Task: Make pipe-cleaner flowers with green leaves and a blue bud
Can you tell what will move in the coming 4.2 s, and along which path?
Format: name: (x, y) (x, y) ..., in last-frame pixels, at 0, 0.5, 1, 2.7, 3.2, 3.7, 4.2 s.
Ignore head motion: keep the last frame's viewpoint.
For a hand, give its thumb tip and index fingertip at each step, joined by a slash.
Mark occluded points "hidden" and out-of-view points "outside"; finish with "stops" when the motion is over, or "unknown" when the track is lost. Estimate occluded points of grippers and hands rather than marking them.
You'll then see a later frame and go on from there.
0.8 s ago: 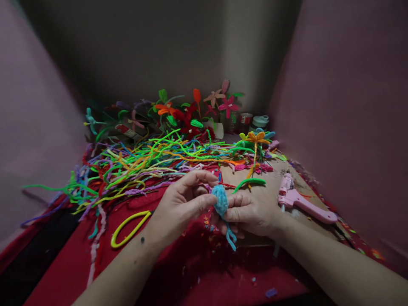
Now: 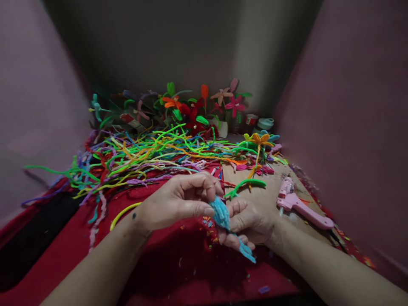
blue pipe-cleaner bud: (221, 212) (216, 206) (222, 187) (246, 162) stops
left hand: (215, 213)/(212, 207) (220, 201)/(214, 193) (210, 177)/(209, 174) (161, 176)/(165, 177) (160, 176)/(161, 179) (161, 177)/(163, 184) (157, 169)/(153, 169)
right hand: (231, 225)/(220, 239) (223, 219)/(214, 228) (223, 196)/(217, 203) (242, 174)/(235, 174) stops

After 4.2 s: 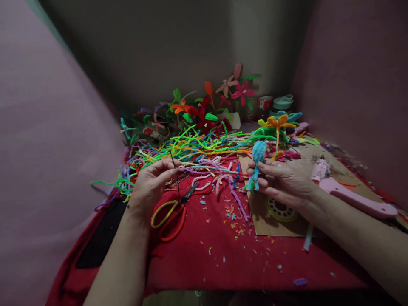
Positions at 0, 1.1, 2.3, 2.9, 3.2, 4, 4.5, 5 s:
blue pipe-cleaner bud: (259, 151) (256, 155) (258, 152) (259, 152) (258, 154) (256, 157) (255, 158) (253, 160)
thin dark stem wire: (176, 174) hidden hidden (236, 187) (236, 189) hidden hidden hidden
left hand: (176, 170)/(173, 171) (202, 187)/(205, 188) (228, 187)/(229, 184) (238, 190)/(237, 189) (237, 190)/(236, 189) (245, 192)/(243, 192) (239, 192)/(240, 192) (232, 193)/(237, 190)
right hand: (257, 166)/(251, 165) (254, 169)/(250, 169) (255, 163)/(247, 163) (256, 164)/(246, 163) (255, 167)/(245, 165) (251, 170)/(243, 167) (249, 172)/(242, 169) (249, 173)/(241, 170)

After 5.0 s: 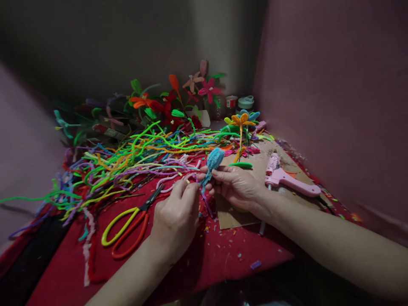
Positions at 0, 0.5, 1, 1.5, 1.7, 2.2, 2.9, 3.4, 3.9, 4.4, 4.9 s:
blue pipe-cleaner bud: (215, 159) (213, 163) (212, 162) (211, 164) (212, 163) (212, 163) (209, 166) (209, 167) (213, 165) stops
thin dark stem wire: hidden hidden (204, 203) hidden hidden hidden hidden (210, 223) (204, 206) (198, 192) (196, 190)
left hand: (195, 193)/(201, 190) (195, 201)/(201, 198) (202, 196)/(209, 195) (203, 195)/(200, 192) (208, 200)/(204, 189) (201, 201)/(205, 193) (203, 203)/(207, 206) (197, 196)/(199, 193) (211, 200)/(207, 190) (206, 194)/(206, 187) (207, 192)/(202, 185)
right hand: (210, 172)/(203, 170) (207, 176)/(202, 176) (206, 177)/(201, 177) (206, 180)/(202, 180) (207, 178)/(201, 178) (208, 178)/(202, 177) (206, 182)/(202, 183) (206, 182)/(205, 185) (208, 179)/(211, 182) (205, 179)/(205, 180) (205, 179)/(202, 178)

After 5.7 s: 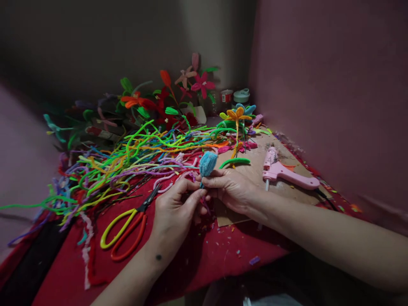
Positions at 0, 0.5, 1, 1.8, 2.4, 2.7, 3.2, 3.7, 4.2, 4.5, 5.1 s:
blue pipe-cleaner bud: (208, 164) (212, 155) (207, 153) (211, 151) (210, 155) (186, 147) (185, 164) (167, 159) (185, 164) (190, 167) (188, 169)
thin dark stem wire: (195, 200) (198, 210) hidden hidden hidden hidden hidden hidden hidden hidden hidden
yellow tape roll: hidden hidden hidden hidden hidden (246, 199) (248, 189) (195, 183) (190, 201) (192, 202) (196, 199)
left hand: (205, 191)/(201, 194) (212, 176)/(206, 175) (208, 172)/(202, 169) (207, 175)/(211, 162) (205, 173)/(206, 170) (185, 167)/(184, 169) (183, 182)/(184, 183) (169, 177)/(171, 179) (181, 185)/(184, 176) (183, 188)/(188, 180) (185, 185)/(186, 191)
right hand: (200, 185)/(203, 182) (204, 173)/(207, 175) (207, 169)/(208, 175) (209, 165)/(218, 176) (209, 169)/(224, 181) (226, 169)/(219, 175) (247, 193)/(237, 171) (198, 191)/(192, 170) (186, 187)/(181, 184) (187, 188)/(178, 184) (193, 190)/(177, 186)

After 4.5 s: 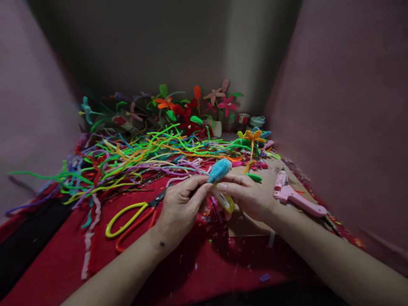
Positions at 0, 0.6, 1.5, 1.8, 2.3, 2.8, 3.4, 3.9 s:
blue pipe-cleaner bud: (220, 170) (217, 171) (222, 175) (222, 175) (223, 176) (221, 177) (226, 178) (224, 177)
yellow tape roll: (224, 200) (225, 198) (233, 200) (232, 201) (233, 204) (235, 203) (238, 205) (236, 203)
left hand: (211, 187)/(215, 182) (214, 184)/(212, 191) (220, 188)/(215, 201) (219, 189)/(217, 204) (220, 190)/(220, 208) (218, 188)/(212, 203) (222, 195)/(222, 206) (214, 192)/(212, 185)
right hand: (216, 188)/(204, 183) (218, 192)/(204, 184) (219, 189)/(212, 187) (219, 196)/(213, 189) (219, 189)/(212, 189) (219, 191)/(214, 190) (222, 193)/(221, 200) (220, 191)/(221, 195)

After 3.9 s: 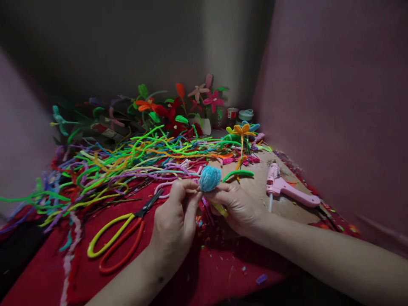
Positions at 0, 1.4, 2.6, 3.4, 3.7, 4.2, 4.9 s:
blue pipe-cleaner bud: (210, 178) (206, 180) (202, 192) (206, 179) (206, 179) (203, 179) (202, 179)
yellow tape roll: (220, 208) hidden (218, 218) (219, 211) (221, 210) hidden hidden
left hand: (200, 196)/(198, 189) (196, 203)/(200, 196) (196, 212)/(198, 220) (200, 205)/(202, 207) (201, 203)/(203, 208) (200, 202)/(202, 211) (202, 199)/(201, 213)
right hand: (205, 196)/(207, 199) (202, 194)/(191, 192) (203, 214)/(191, 214) (203, 197)/(197, 192) (205, 197)/(196, 193) (201, 203)/(194, 194) (205, 198)/(196, 196)

